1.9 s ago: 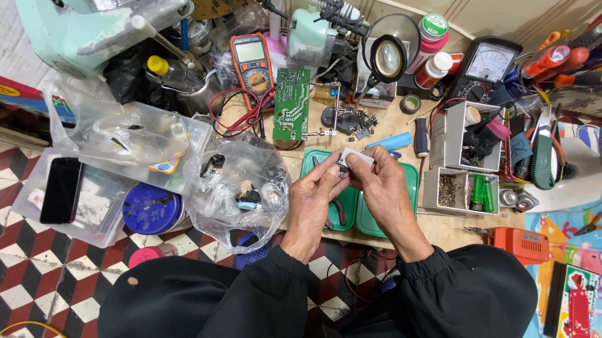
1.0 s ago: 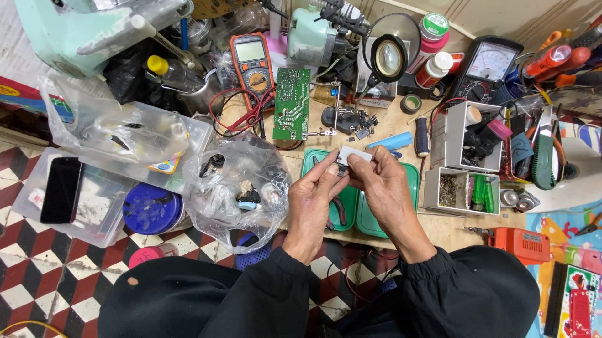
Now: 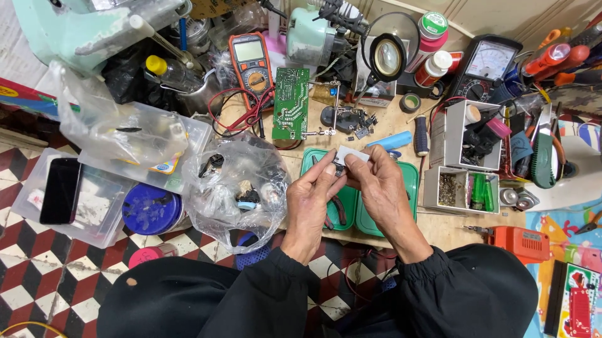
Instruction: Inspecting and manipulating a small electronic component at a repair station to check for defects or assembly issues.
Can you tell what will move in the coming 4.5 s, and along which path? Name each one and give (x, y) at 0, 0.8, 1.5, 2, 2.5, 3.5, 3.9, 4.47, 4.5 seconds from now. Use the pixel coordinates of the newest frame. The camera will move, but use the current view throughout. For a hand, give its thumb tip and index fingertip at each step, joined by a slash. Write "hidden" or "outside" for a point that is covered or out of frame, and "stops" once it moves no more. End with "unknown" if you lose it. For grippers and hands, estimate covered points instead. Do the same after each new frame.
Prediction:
small grey sandpaper piece: (352, 156) (355, 155) (480, 165) (517, 225) (437, 235) stops
small black switch: (339, 166) (339, 165) (343, 162) (368, 210) (341, 178) (346, 181) stops
small black switch: hidden hidden (385, 184) (385, 184) (385, 184) (385, 184) (381, 183) (393, 195) (394, 195)
left hand: (333, 168)/(332, 151) (332, 168)/(332, 149) (336, 167)/(332, 152) (364, 211)/(369, 204) (335, 183)/(338, 173) (389, 193)/(379, 170) (380, 191)/(379, 174) (385, 191)/(389, 189) (386, 192)/(391, 188)
right hand: (354, 158)/(354, 165) (356, 156)/(355, 163) (476, 163)/(475, 167) (506, 225)/(499, 218) (430, 234)/(423, 233) stops

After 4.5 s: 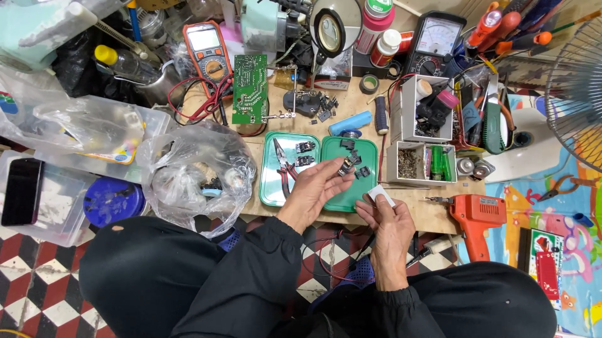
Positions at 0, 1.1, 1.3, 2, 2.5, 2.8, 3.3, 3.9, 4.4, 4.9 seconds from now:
small grey sandpaper piece: (381, 196) (378, 195) (377, 196) (377, 195) (364, 188) (354, 180) stops
small black switch: (346, 166) (354, 173) (354, 173) (357, 174) (343, 172) (290, 150) (323, 166) (333, 167) (317, 167) (295, 163)
red multimeter probe: (385, 240) (385, 240) (385, 240) (385, 240) (385, 240) (385, 240) (385, 240) (372, 249) (358, 191) (309, 184)
black multimeter probe: (367, 243) (367, 243) (367, 243) (367, 243) (367, 243) (367, 243) (379, 248) (389, 252) (373, 210) (330, 200)
left hand: (338, 164)/(345, 162) (342, 170)/(348, 168) (343, 170)/(347, 170) (347, 172)/(348, 170) (336, 172)/(335, 163) (288, 152)/(284, 143) (319, 164)/(318, 157) (335, 178)/(338, 160) (323, 173)/(330, 158) (294, 169)/(302, 156)
right hand: (381, 198)/(380, 201) (379, 195)/(379, 200) (378, 195)/(379, 202) (377, 195)/(377, 202) (364, 192)/(364, 197) (395, 181)/(396, 177) (374, 241)/(395, 243) (373, 260)/(367, 264) (368, 208)/(364, 198) (325, 207)/(321, 201)

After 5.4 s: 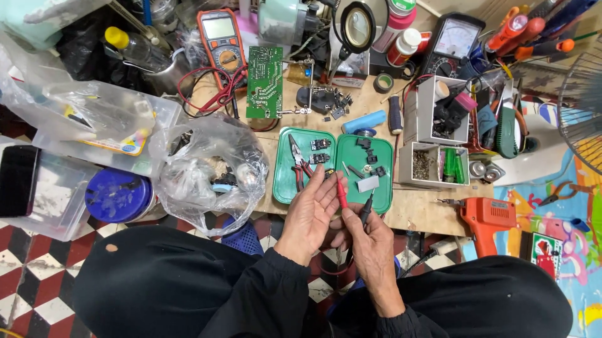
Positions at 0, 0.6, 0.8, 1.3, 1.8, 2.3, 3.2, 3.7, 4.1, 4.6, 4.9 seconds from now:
small black switch: (327, 174) (332, 173) (332, 174) (333, 178) (335, 178) (331, 180) (346, 194) (343, 194) (342, 189) stops
red multimeter probe: (341, 193) (343, 195) (344, 195) (350, 199) (351, 201) (347, 203) (356, 216) (355, 220) (354, 216) (348, 211) (348, 211)
black multimeter probe: (366, 209) (366, 210) (367, 211) (372, 212) (372, 211) (400, 210) (365, 204) (361, 204) (366, 200) (360, 199) (360, 199)
left hand: (318, 173)/(330, 173) (325, 177)/(330, 170) (328, 178)/(332, 169) (344, 189)/(340, 166) (348, 192)/(343, 166) (344, 188)/(341, 170) (356, 203)/(355, 184) (349, 206)/(354, 187) (351, 200)/(354, 182) (349, 199)/(349, 181) (348, 199)/(349, 180)
right hand: (348, 214)/(340, 209) (349, 215)/(342, 212) (350, 215)/(343, 213) (355, 216)/(348, 211) (355, 217)/(348, 213) (387, 208)/(380, 196) (365, 206)/(357, 197) (359, 209)/(351, 200) (365, 205)/(367, 196) (366, 208)/(359, 200) (358, 209)/(358, 199)

